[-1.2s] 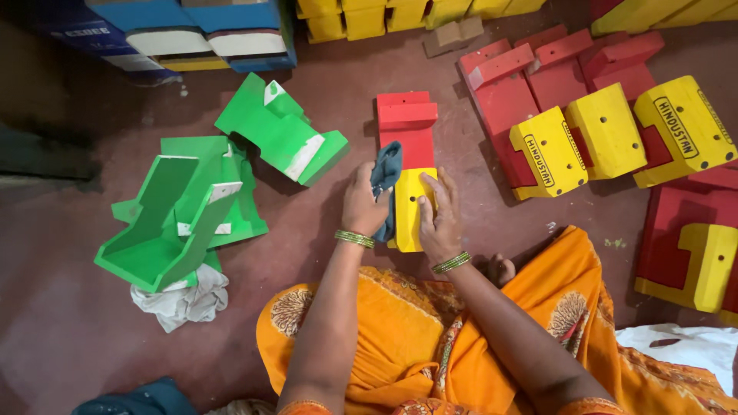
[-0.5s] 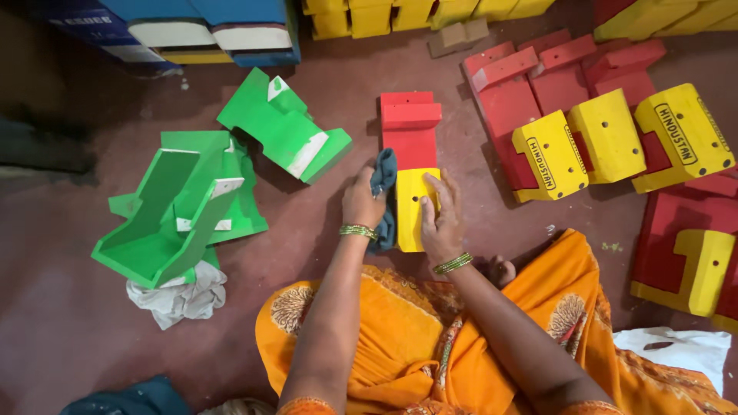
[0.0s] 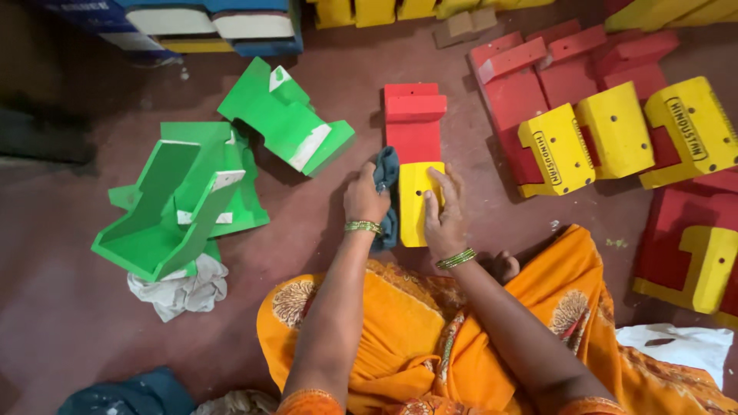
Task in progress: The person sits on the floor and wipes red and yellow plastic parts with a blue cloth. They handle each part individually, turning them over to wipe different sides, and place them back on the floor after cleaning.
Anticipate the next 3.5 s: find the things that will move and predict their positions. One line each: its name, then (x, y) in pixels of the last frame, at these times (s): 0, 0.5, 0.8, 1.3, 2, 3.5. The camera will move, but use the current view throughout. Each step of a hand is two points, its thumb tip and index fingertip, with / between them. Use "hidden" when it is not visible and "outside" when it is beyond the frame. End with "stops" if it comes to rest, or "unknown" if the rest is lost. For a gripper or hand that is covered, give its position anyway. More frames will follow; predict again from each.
blue cloth: (386, 190) (378, 240) (386, 197) (383, 225) (375, 189) (429, 112)
red and yellow toy truck body: (416, 163) (416, 162) (416, 163) (415, 167) (413, 158) (420, 181)
left hand: (383, 192)/(374, 171) (380, 217)/(382, 201) (384, 191)/(379, 173) (382, 217)/(377, 195) (361, 179)/(363, 163) (447, 206)/(432, 179)
right hand: (430, 194)/(433, 173) (431, 193)/(434, 172) (430, 193)/(434, 170) (428, 196)/(431, 174) (389, 195)/(397, 161) (439, 123)/(435, 98)

